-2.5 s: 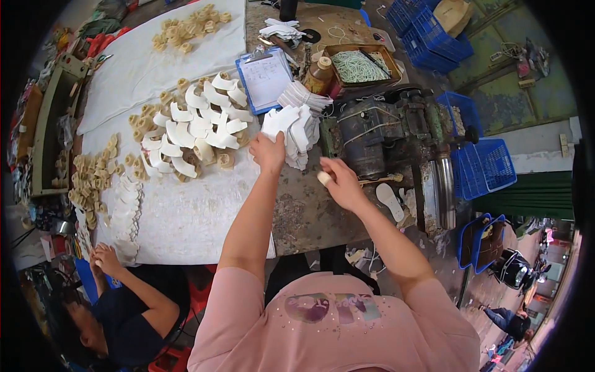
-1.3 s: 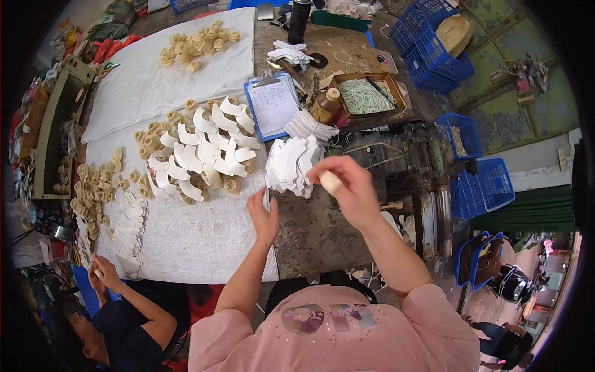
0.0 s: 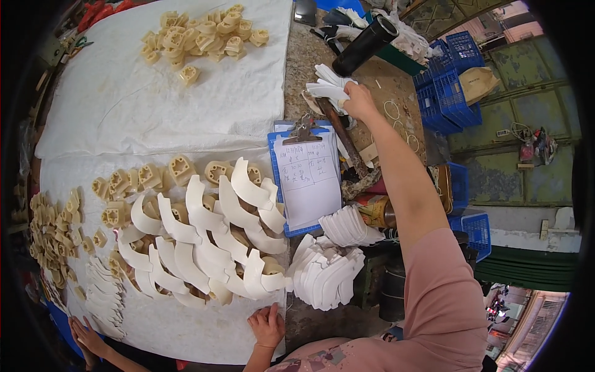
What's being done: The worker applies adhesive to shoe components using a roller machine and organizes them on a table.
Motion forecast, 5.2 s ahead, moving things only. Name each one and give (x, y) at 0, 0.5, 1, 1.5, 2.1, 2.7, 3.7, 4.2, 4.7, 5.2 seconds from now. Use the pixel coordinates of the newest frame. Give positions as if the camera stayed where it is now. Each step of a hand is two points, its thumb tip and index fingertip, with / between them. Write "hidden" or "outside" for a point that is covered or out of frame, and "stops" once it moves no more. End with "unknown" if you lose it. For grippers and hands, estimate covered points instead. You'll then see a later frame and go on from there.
stack of purple and white shoe strips: (329, 93) (324, 137) (318, 345) (371, 356) (408, 360) (394, 336) (314, 347) (344, 358) (426, 356) (431, 352)
curved white and purple shoe strip: hidden hidden hidden hidden hidden (444, 304) (361, 353) stops
left hand: (277, 317)/(276, 305) (278, 332)/(280, 324) (325, 362)/(342, 338) (398, 368)/(403, 354) (426, 363)/(422, 348) (413, 338)/(414, 333) (333, 347)/(340, 345) (371, 360)/(363, 354) (449, 364)/(448, 348) (454, 362)/(449, 348)
right hand: (345, 99)/(347, 91) (369, 159)/(371, 153) (342, 366)/(351, 364) (388, 365)/(392, 363) (418, 358)/(423, 359) (454, 310)/(453, 307) (451, 292)/(453, 284) (465, 318)/(466, 313) (437, 360)/(444, 356) (443, 356)/(449, 353)

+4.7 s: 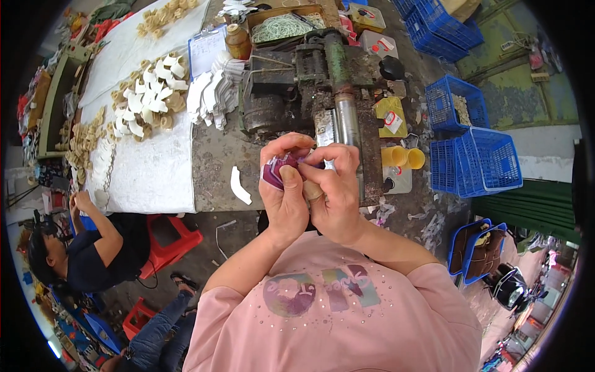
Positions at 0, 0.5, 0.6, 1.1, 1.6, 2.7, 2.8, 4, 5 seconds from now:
stack of purple and white shoe strips: (277, 169) (292, 166) (276, 154) (317, 163) (231, 164) (260, 167) (263, 166) (279, 160) (294, 150)
curved white and purple shoe strip: hidden hidden (321, 159) (361, 160) (277, 152) (239, 184) stops
left hand: (288, 168)/(295, 140) (305, 169)/(302, 144) (296, 143)/(292, 134) (328, 162)/(323, 153) (247, 155)/(246, 158) (257, 165)/(286, 144) (258, 163)/(289, 144) (284, 159)/(296, 141) (292, 151)/(299, 135)
right hand: (297, 182)/(301, 168) (314, 180)/(325, 175) (339, 170)/(348, 165) (364, 154)/(358, 147) (381, 144)/(381, 128) (287, 183)/(286, 164) (288, 183)/(287, 163) (304, 176)/(313, 174) (332, 170)/(335, 167)

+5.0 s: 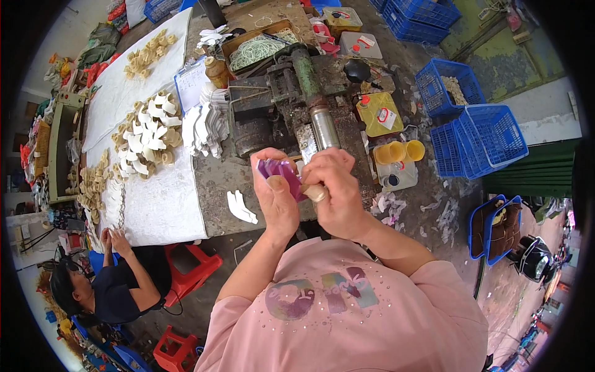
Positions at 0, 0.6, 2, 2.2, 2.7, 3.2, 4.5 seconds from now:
stack of purple and white shoe strips: (273, 171) (304, 173) (255, 185) (256, 181) (264, 176) (271, 172) (301, 174)
curved white and purple shoe strip: (294, 181) (352, 169) (247, 199) stops
crumpled purple shoe strip: hidden hidden hidden hidden hidden (306, 176) (354, 153)
left hand: (269, 174)/(279, 156) (310, 172)/(306, 165) (243, 182)/(272, 161) (248, 179)/(267, 158) (257, 174)/(271, 154) (269, 171)/(286, 156) (315, 173)/(310, 166)
right hand: (313, 183)/(314, 180) (361, 154)/(357, 152) (278, 203)/(275, 181) (281, 197)/(281, 182) (285, 194)/(284, 174) (294, 184)/(298, 175) (368, 159)/(370, 154)

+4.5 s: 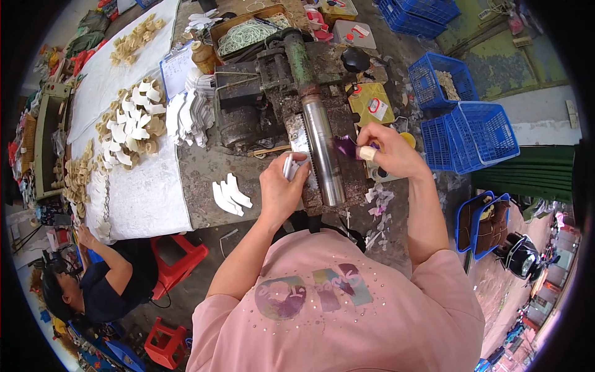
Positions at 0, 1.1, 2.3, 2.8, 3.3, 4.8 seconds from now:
stack of purple and white shoe strips: (290, 166) (181, 197) (264, 191) (257, 185) (285, 190) (203, 183)
crumpled purple shoe strip: (346, 146) (204, 176) (425, 203) (415, 239) hidden hidden
left hand: (305, 165)/(299, 158) (197, 184)/(197, 184) (239, 155)/(267, 151) (235, 151)/(256, 148) (266, 152)/(289, 148) (220, 172)/(220, 174)
right hand: (361, 153)/(363, 148) (365, 136)/(366, 121) (423, 206)/(422, 197) (428, 239)/(430, 232) (355, 202)/(362, 178) (360, 143)/(360, 126)

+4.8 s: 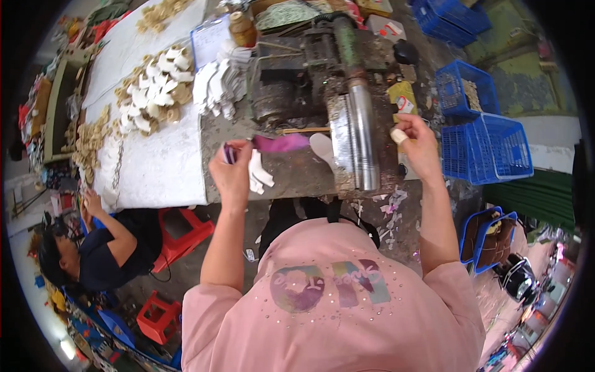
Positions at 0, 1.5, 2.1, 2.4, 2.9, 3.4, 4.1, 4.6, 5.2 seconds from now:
stack of purple and white shoe strips: (229, 153) (301, 152) (324, 153) (320, 144) (233, 177) (231, 191) (239, 196) (221, 182) (189, 153)
curved white and purple shoe strip: (253, 179) (253, 179) (253, 179) (253, 179) (253, 179) (253, 179) (260, 176) (251, 174) (181, 36)
curved white and purple shoe strip: (254, 171) (254, 171) (254, 171) (254, 171) (254, 171) (254, 171) (265, 172) (252, 172) (177, 32)
curved white and purple shoe strip: (261, 171) (261, 171) (261, 171) (261, 171) (261, 171) (261, 171) (272, 168) (259, 170) (180, 28)
curved white and purple shoe strip: (281, 143) (249, 171) (249, 171) (249, 171) (249, 171) (249, 171) (260, 171) (248, 172) (173, 33)
curved white and purple shoe strip: hidden (339, 150) (385, 139) (347, 144) (233, 159) (241, 176) (254, 175) (244, 172) (174, 39)
left hand: (249, 145)/(248, 146) (300, 145)/(319, 112) (336, 152)/(331, 143) (332, 144)/(325, 140) (235, 178)/(235, 172) (239, 190)/(237, 190) (247, 183)/(251, 184) (230, 174)/(236, 176) (189, 151)/(193, 147)
right hand: (394, 134)/(395, 117) (322, 166)/(325, 155) (397, 137)/(393, 133) (393, 127)/(393, 114) (414, 128)/(417, 111) (276, 210)/(267, 193) (275, 187)/(282, 173) (253, 186)/(271, 164) (183, 35)/(192, 18)

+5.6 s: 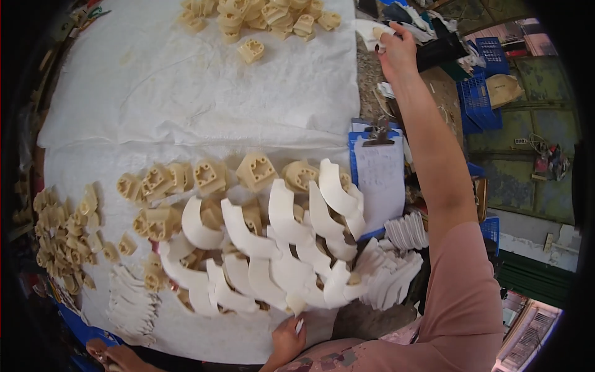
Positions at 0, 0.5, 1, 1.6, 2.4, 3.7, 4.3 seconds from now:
stack of purple and white shoe strips: (299, 326) (294, 324) (289, 319) (344, 333) hidden hidden hidden
curved white and purple shoe strip: (373, 33) (353, 43) (359, 50) stops
curved white and purple shoe strip: (377, 32) (357, 42) (361, 51) stops
curved white and purple shoe strip: (381, 31) (362, 43) (366, 51) stops
curved white and purple shoe strip: (374, 32) (353, 40) (359, 50) stops
curved white and purple shoe strip: (367, 32) (347, 41) (354, 47) stops
small stack of white shoe strips: (408, 94) (408, 94) (408, 94) (408, 94) (412, 114) (380, 253) (381, 242)
bunch of white curved shoe pieces: (383, 274) (383, 274) (383, 274) (383, 274) (383, 274) (374, 264) (369, 272)
left hand: (304, 325)/(301, 319) (301, 324)/(297, 316) (297, 319)/(295, 314) (331, 316)/(352, 301) (351, 313)/(354, 298) (374, 284)/(360, 267) (381, 300)/(371, 278)
right hand: (376, 33)/(390, 23) (358, 52)/(366, 42) (390, 103)/(390, 85) (395, 312)/(403, 296) (439, 141)/(438, 125) (389, 277)/(400, 262) (385, 272)/(391, 255)

